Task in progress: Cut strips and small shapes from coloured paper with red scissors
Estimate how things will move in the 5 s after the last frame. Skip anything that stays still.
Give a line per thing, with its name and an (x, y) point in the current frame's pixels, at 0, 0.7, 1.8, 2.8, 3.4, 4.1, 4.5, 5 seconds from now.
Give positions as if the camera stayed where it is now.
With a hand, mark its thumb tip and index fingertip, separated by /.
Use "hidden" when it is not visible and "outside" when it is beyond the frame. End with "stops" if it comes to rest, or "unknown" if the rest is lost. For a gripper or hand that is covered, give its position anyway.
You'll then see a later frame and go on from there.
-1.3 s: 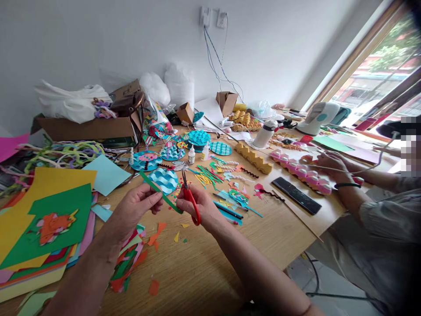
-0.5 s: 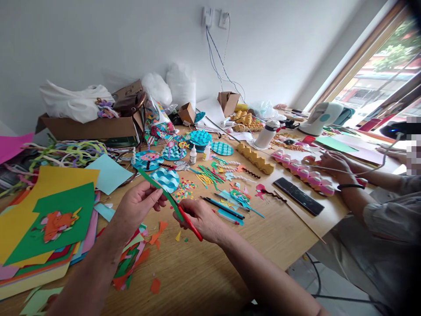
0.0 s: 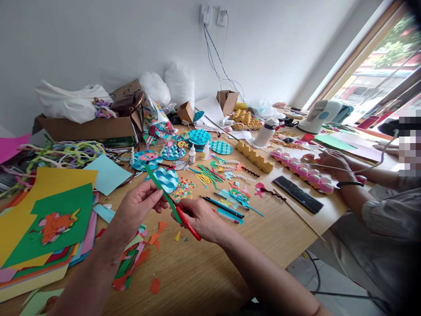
red-handled scissors: (185, 219) (183, 218) (196, 196) (184, 198) (184, 197) (186, 209) (186, 221) (183, 221)
green paper strip: (163, 191) (164, 191) (153, 182) (161, 180) (150, 177) (135, 171) (139, 168) (141, 170)
left hand: (165, 191)/(166, 195) (167, 190)/(167, 194) (163, 190)/(164, 191) (153, 182)/(169, 194) (170, 193)/(169, 198) (163, 189)/(164, 192) stops
right hand: (173, 212)/(182, 221) (177, 209)/(184, 217) (181, 194)/(189, 207) (166, 207)/(176, 202) (167, 204)/(178, 200) (173, 204)/(178, 212) (170, 217)/(184, 225) (169, 216)/(184, 224)

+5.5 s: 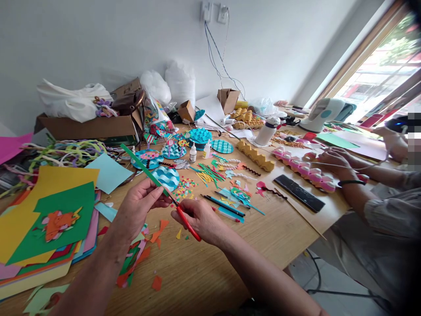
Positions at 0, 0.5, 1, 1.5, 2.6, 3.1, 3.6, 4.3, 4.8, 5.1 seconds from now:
green paper strip: (144, 169) (145, 169) (146, 169) (143, 168) (147, 170) (149, 169) (154, 172) (161, 177) (160, 178) (157, 178)
right hand: (170, 215)/(186, 223) (169, 215)/(187, 222) (170, 216)/(189, 220) (171, 215)/(185, 218) (176, 210)/(185, 213) (175, 209)/(185, 212) (171, 213)/(185, 217) (169, 213)/(182, 221) stops

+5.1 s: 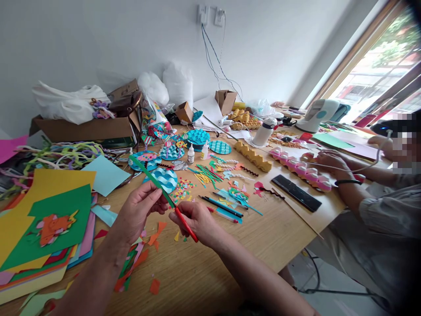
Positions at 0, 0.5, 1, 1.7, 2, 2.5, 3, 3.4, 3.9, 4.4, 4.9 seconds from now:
green paper strip: (155, 180) (157, 182) (157, 182) (159, 184) (161, 185) (163, 187) (162, 189) (164, 189) (164, 190) (159, 186) (164, 190)
left hand: (164, 191)/(165, 197) (166, 192)/(167, 199) (166, 193)/(168, 199) (167, 193)/(164, 200) (171, 195)/(169, 201) (172, 195)/(168, 203) (165, 191)/(162, 198) (170, 194)/(168, 199) (165, 192)/(165, 197) (169, 194)/(168, 200) (168, 194)/(168, 200)

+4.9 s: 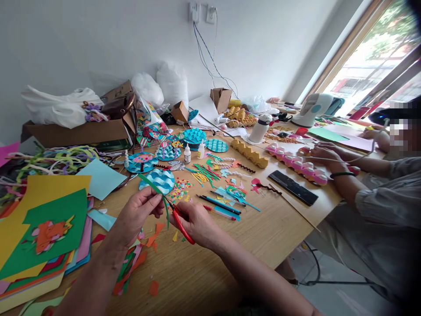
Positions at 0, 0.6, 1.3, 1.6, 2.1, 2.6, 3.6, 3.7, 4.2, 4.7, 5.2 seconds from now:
red-handled scissors: (180, 223) (180, 222) (180, 221) (179, 221) (179, 222) (179, 220) (187, 220) (190, 229) (199, 208) (184, 199) (183, 199)
green paper strip: (159, 191) (161, 194) (161, 191) (163, 194) (162, 192) (165, 195) (160, 194) (157, 194) (158, 195) (157, 192) (167, 200)
left hand: (163, 195)/(163, 201) (164, 195)/(163, 200) (167, 197)/(166, 204) (165, 197)/(165, 202) (167, 197)/(167, 202) (169, 198)/(166, 202) (161, 194)/(159, 199) (154, 190)/(153, 197) (155, 191)/(154, 198) (160, 194)/(160, 197) (169, 193)/(161, 192)
right hand: (166, 217)/(182, 223) (167, 218)/(183, 223) (168, 217)/(180, 223) (171, 216)/(181, 222) (169, 216)/(181, 222) (174, 215)/(181, 222) (172, 216)/(181, 227) (174, 227)/(181, 240) (187, 204)/(187, 210) (170, 207)/(176, 200) (167, 206)/(176, 198)

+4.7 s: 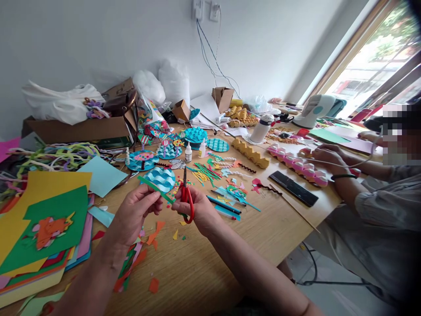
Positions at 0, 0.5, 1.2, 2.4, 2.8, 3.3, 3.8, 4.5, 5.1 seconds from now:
red-handled scissors: (186, 197) (185, 198) (212, 191) (254, 234) (257, 231) stops
green paper strip: (159, 190) (168, 198) (194, 194) hidden hidden hidden hidden hidden hidden
thin green paper sliver: hidden hidden (201, 223) (201, 223) (201, 226) (179, 224) (185, 235) (193, 249) (193, 249)
left hand: (161, 192)/(161, 196) (171, 192)/(163, 190) (155, 186)/(149, 183) (188, 223)/(190, 226) (189, 225)/(191, 232) (167, 219)/(167, 228) (127, 235)/(121, 244) (181, 252)/(180, 264) (121, 211)/(123, 207)
right hand: (171, 205)/(178, 199) (168, 205)/(177, 197) (200, 197)/(204, 193) (256, 236)/(256, 237) (253, 225)/(253, 223) (188, 221)/(185, 225) (184, 227)/(181, 223) (197, 212)/(194, 214) (171, 233)/(168, 226)

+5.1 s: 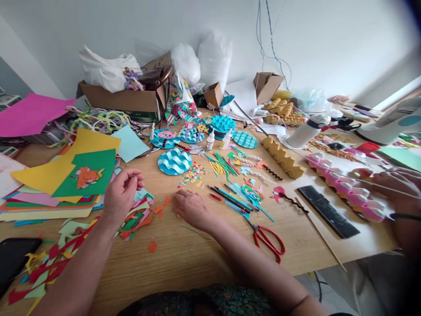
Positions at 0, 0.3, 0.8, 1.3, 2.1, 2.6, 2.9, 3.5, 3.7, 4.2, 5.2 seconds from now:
jagged orange paper scrap: (162, 207) (162, 207) (162, 207) (166, 215) (162, 218) (157, 221) (155, 225) (154, 226) (153, 225) (153, 233) (153, 231)
bunch of multicoloured paper scraps: (136, 217) (136, 217) (136, 217) (128, 220) (130, 220) (131, 220) (132, 221) (132, 220) (134, 221) (140, 219) (137, 210)
left hand: (137, 177)/(140, 174) (151, 189)/(158, 187) (193, 228)/(200, 232) (134, 205)/(138, 205) unknown
right hand: (176, 210)/(175, 203) (168, 203)/(168, 200) (169, 202)/(168, 201) (173, 205)/(168, 202) (168, 209)/(164, 208) (163, 213)/(159, 210) (163, 217)/(158, 216) (160, 218)/(156, 217) (158, 218)/(153, 216) (156, 223)/(152, 217) (151, 216)/(154, 211)

